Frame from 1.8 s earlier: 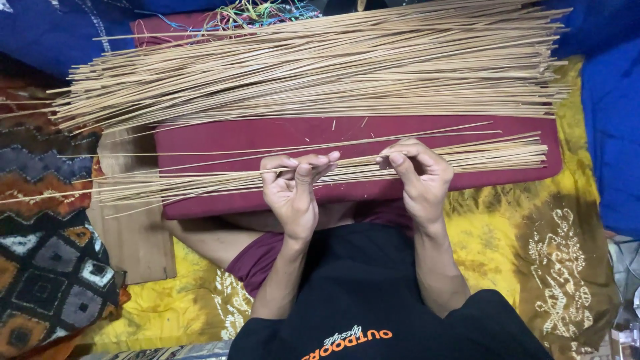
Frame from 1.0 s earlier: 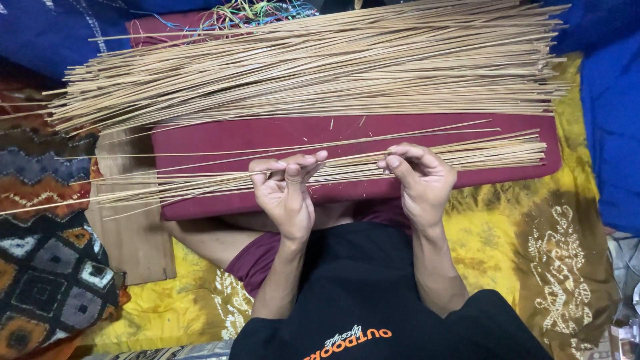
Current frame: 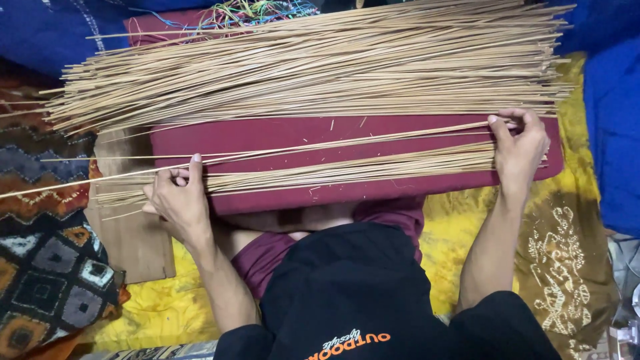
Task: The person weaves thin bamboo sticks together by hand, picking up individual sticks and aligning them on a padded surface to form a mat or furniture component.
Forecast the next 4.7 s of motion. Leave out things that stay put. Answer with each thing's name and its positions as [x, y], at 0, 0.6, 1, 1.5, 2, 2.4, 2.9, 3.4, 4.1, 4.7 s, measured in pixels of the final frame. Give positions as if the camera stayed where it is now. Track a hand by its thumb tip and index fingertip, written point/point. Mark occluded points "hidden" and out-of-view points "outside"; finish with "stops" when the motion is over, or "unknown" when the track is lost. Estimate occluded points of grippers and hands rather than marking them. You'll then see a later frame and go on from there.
thin bamboo stick: [258, 154] [284, 155] [278, 155] stops
thin bamboo stick: hidden hidden [356, 62] [380, 88] [522, 140] [551, 122] [570, 122] [587, 158] [594, 171] [576, 173]
left hand: [200, 157]/[192, 177] [214, 146]/[203, 153] [271, 129]/[266, 116] [205, 110]/[217, 84] [255, 155]/[278, 154] [257, 162]/[283, 166] [290, 176]/[311, 174] [296, 174]/[305, 171] [294, 174]/[310, 177] [300, 160]/[307, 160]
right hand: [494, 122]/[501, 114] [440, 95]/[440, 87] [372, 58]/[372, 57] [411, 90]/[408, 86] [410, 137]/[390, 146] [411, 129]/[398, 146] [368, 160]/[353, 172] [369, 163]/[350, 173] [362, 174]/[341, 175] [367, 163]/[348, 171]

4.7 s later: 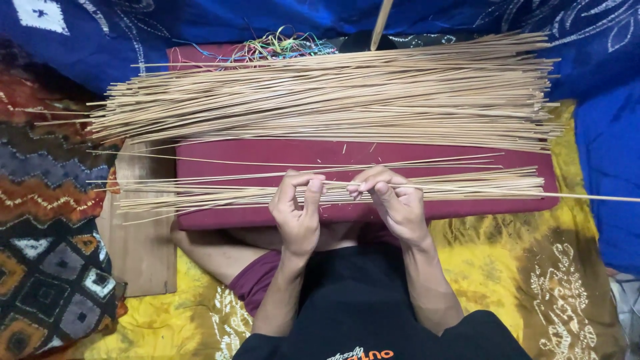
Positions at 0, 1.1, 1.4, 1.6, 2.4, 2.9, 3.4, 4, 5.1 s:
thin bamboo stick: [575, 196] [564, 178] [564, 177] [563, 177] [555, 154] [559, 175] [558, 163] [561, 173] [553, 178]
left hand: [318, 177]/[324, 177] [332, 191]/[331, 189] [333, 193]/[330, 191] [332, 194]/[329, 192] [309, 189]/[327, 185] [322, 180]/[323, 189] [301, 187]/[329, 185] [307, 192]/[327, 197] [310, 190]/[328, 190]
right hand: [380, 182]/[360, 190] [386, 179]/[370, 190] [385, 179]/[369, 190] [386, 179]/[370, 190] [381, 181]/[365, 192] [377, 182]/[361, 194] [381, 180]/[362, 190] [368, 187]/[352, 194] [374, 184]/[359, 189]

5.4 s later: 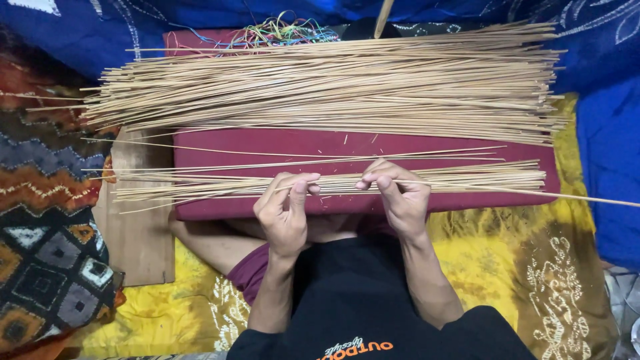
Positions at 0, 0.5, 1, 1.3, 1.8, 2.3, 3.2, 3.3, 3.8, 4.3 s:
thin bamboo stick: [558, 195] [553, 176] [519, 163] [517, 162] [489, 177] [476, 190] [463, 175] [464, 170] [457, 169] [435, 170]
left hand: [306, 177]/[322, 176] [318, 180]/[330, 180] [320, 182]/[331, 184] [327, 187]/[338, 189] [315, 187]/[318, 186] [310, 178]/[305, 179] [324, 180]/[310, 179] [324, 185]/[315, 180] [312, 182]/[314, 174] [315, 179]/[311, 175]
right hand: [379, 177]/[363, 181] [363, 184]/[354, 185] [363, 178]/[358, 182] [362, 181]/[357, 186] [368, 185]/[354, 184] [370, 180]/[366, 180] [382, 178]/[369, 180] [386, 175]/[371, 178] [369, 176]/[361, 182] [375, 170]/[368, 177]

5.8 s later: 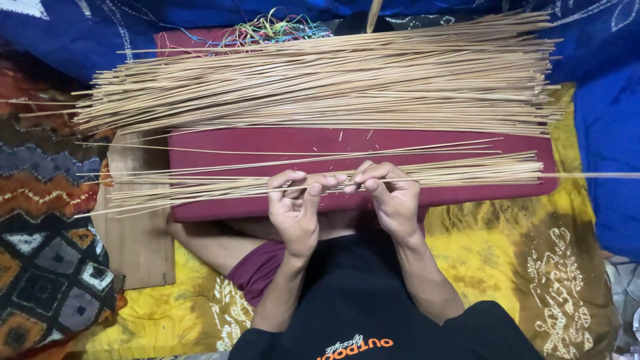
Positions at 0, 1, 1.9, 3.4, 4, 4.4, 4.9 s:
thin bamboo stick: [385, 180] [336, 180] [316, 183] [267, 187] [247, 186] [227, 212] [222, 192]
left hand: [320, 180]/[305, 174] [322, 178]/[305, 163] [317, 180]/[307, 172] [317, 174]/[302, 170] [309, 177]/[286, 165] [337, 183]/[323, 185] [297, 172]/[285, 179]
right hand: [365, 180]/[355, 182] [367, 172]/[369, 181] [364, 171]/[365, 179] [369, 170]/[363, 174] [368, 170]/[365, 175] [380, 160]/[371, 176] [367, 180]/[362, 160]

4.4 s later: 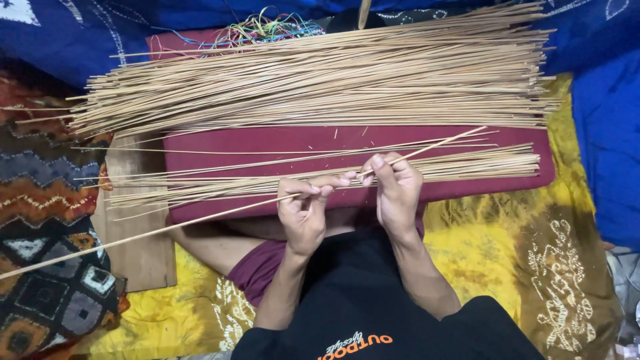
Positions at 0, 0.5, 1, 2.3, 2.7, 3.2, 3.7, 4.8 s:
thin bamboo stick: [225, 213] [220, 193] [215, 188] [212, 193] [211, 193] [211, 193] [210, 197] [220, 201]
left hand: [334, 181]/[320, 184] [294, 172]/[283, 179] [287, 172]/[277, 176] [298, 172]/[286, 179] [291, 173]/[281, 180] [292, 174]/[281, 180] [280, 175]/[269, 181] [304, 177]/[292, 184]
right hand: [378, 157]/[369, 174] [365, 178]/[359, 158] [371, 169]/[366, 172] [367, 174]/[358, 171] [345, 196]/[344, 181] [362, 185]/[345, 180] [345, 189]/[345, 174] [358, 164]/[356, 177]

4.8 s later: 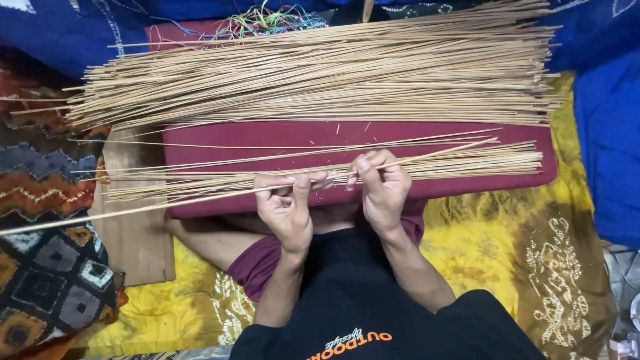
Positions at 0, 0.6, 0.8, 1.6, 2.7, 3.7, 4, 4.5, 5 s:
thin bamboo stick: [220, 196] [217, 188] [222, 196] [225, 206] [227, 193] [252, 178] [257, 165] [272, 144] [257, 162]
left hand: [306, 173]/[293, 179] [289, 167]/[278, 176] [306, 171]/[295, 181] [301, 178]/[287, 185] [299, 172]/[284, 177] [352, 177]/[349, 168] [334, 172]/[334, 172] [286, 140]/[287, 138] [301, 174]/[271, 131]
right hand: [361, 160]/[359, 173] [359, 166]/[352, 166] [372, 154]/[366, 168] [358, 172]/[350, 165] [334, 208]/[336, 213] [400, 158]/[390, 162] [411, 154]/[399, 158] [433, 143]/[421, 147] [418, 144]/[405, 149]

